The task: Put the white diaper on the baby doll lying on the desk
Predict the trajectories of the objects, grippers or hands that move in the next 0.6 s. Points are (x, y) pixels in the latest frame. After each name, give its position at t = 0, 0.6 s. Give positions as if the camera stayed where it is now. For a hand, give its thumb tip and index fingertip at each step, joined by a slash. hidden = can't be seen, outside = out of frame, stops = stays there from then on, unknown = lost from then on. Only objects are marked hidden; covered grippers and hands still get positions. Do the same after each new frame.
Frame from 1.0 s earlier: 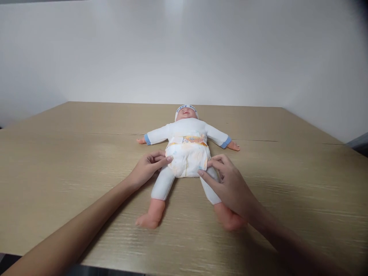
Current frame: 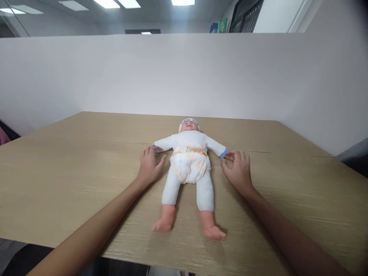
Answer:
left hand: (164, 156)/(161, 150) (170, 147)/(165, 140)
right hand: (224, 159)/(226, 155) (211, 150)/(216, 145)

